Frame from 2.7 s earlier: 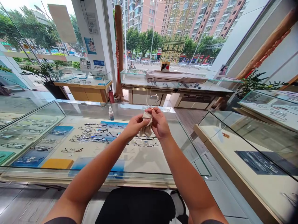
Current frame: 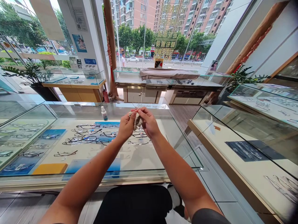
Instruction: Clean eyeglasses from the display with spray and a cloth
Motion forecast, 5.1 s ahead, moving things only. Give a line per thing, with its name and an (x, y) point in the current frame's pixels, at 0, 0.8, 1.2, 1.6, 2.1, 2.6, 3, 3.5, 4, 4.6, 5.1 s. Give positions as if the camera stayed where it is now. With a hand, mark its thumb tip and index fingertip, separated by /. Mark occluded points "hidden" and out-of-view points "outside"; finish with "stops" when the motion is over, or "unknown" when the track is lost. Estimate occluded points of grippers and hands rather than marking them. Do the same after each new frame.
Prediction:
thin gold-rimmed eyeglasses: (139, 108) (137, 106) (135, 106) (136, 106) (133, 108) (129, 110) (131, 109) (129, 110) (131, 110) (135, 105) (142, 104)
beige cleaning cloth: (137, 120) (134, 121) (133, 121) (132, 119) (131, 115) (127, 121) (131, 117) (131, 123) (133, 118) (130, 114) (124, 108)
left hand: (137, 111)/(140, 115) (136, 110)/(135, 113) (137, 110)/(134, 114) (129, 105)/(129, 108) (137, 113)/(134, 110) (131, 106)/(128, 110) (131, 111)/(131, 108) (135, 110)/(129, 114) (136, 116)/(132, 111) (119, 99)/(123, 105) (115, 97)/(115, 102)
right hand: (139, 110)/(138, 112) (138, 111)/(138, 113) (138, 111)/(137, 114) (138, 111)/(137, 115) (135, 114)/(135, 118) (131, 118)/(132, 122) (134, 115)/(136, 119) (131, 118)/(133, 122) (135, 115)/(136, 119) (141, 111)/(141, 114) (147, 106)/(147, 109)

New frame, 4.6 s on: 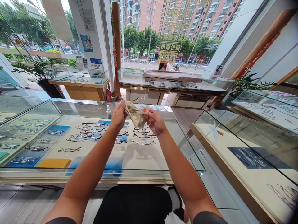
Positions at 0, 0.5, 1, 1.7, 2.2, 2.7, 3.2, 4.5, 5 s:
thin gold-rimmed eyeglasses: (141, 106) (148, 105) (149, 105) (146, 105) (141, 107) (142, 110) (140, 106) (145, 77) (144, 76)
beige cleaning cloth: (135, 114) (129, 108) (129, 114) (129, 114) (127, 112) (132, 113) (123, 112) (114, 84) (114, 84)
left hand: (125, 98)/(128, 105) (121, 97)/(121, 101) (134, 112)/(124, 106) (137, 113)/(129, 110) (135, 110)/(129, 110) (144, 119)/(139, 102) (136, 109)/(126, 98) (137, 82)/(126, 71) (136, 82)/(125, 72)
right hand: (146, 111)/(146, 114) (153, 108)/(152, 110) (153, 107)/(152, 110) (151, 108)/(150, 111) (148, 111)/(148, 114) (147, 115)/(149, 119) (147, 112)/(151, 104) (155, 84)/(162, 72) (156, 84)/(159, 73)

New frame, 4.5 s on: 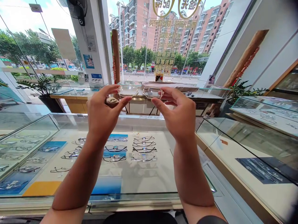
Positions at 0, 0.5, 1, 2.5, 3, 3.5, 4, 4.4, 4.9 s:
left hand: (133, 97)/(122, 88) (132, 97)/(122, 88) (134, 97)/(121, 90) (133, 97)/(124, 89) (135, 96)/(121, 86) (134, 96)/(118, 81) (130, 94)/(119, 81) (132, 94)/(120, 84) (134, 94)/(120, 83)

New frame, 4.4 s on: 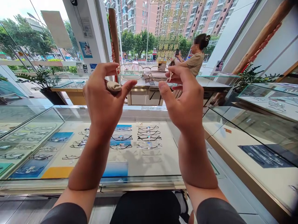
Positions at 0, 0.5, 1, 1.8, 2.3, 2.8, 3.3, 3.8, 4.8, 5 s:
thin gold-rimmed eyeglasses: (144, 73) (148, 69) (145, 70) (147, 72) (146, 73) (138, 138) outside outside outside outside
beige cleaning cloth: (114, 86) (116, 87) (115, 88) (115, 93) (113, 94) (85, 173) hidden hidden outside outside
left hand: (139, 78)/(124, 67) (141, 78)/(125, 66) (139, 79)/(119, 62) (139, 80)/(110, 61) (139, 83)/(114, 65) (129, 149)/(92, 125) outside outside outside outside
right hand: (160, 82)/(162, 69) (164, 79)/(170, 64) (160, 81)/(164, 61) (187, 68)/(171, 65) (179, 70)/(166, 65) (192, 138)/(180, 130) outside unknown

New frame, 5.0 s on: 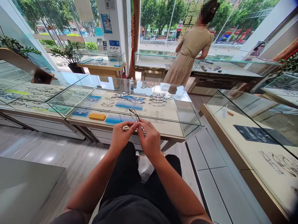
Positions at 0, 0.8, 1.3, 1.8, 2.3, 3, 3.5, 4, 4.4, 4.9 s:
thin gold-rimmed eyeglasses: (138, 121) (131, 98) (133, 101) (136, 101) hidden hidden hidden hidden hidden hidden
beige cleaning cloth: (126, 128) (122, 99) (126, 97) (131, 95) (141, 95) (156, 96) (152, 81) (149, 84) stops
clear-framed eyeglasses: (158, 104) (158, 104) (158, 104) (158, 104) (159, 104) (164, 97) (161, 78) (158, 79) stops
left hand: (141, 124)/(138, 126) (121, 101)/(122, 101) (121, 104)/(123, 105) (132, 96)/(132, 96) (156, 104)/(156, 103) (164, 97)/(159, 100) (162, 78)/(157, 83) (158, 81)/(155, 85) stops
right hand: (139, 126)/(134, 123) (167, 108)/(167, 108) (167, 109)/(166, 108) (168, 108)/(168, 108) (172, 107)/(171, 108) (176, 106)/(179, 102) (164, 81)/(166, 79) (161, 81)/(165, 83) (160, 81)/(163, 84) (159, 82)/(160, 85)

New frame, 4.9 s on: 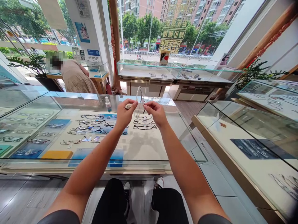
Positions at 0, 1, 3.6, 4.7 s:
beige cleaning cloth: (128, 106) (128, 106) (119, 111) (130, 111)
clear-framed eyeglasses: (141, 101) (148, 98) (154, 99) (155, 100)
small spray bottle: (108, 104) (108, 104) (109, 99) (123, 100)
left hand: (139, 101)/(137, 105) (138, 101)/(136, 106) (117, 99)/(111, 99) (126, 92)/(124, 95)
right hand: (144, 105)/(145, 107) (151, 109)/(154, 95) (141, 108)/(141, 104) (143, 107)/(143, 103)

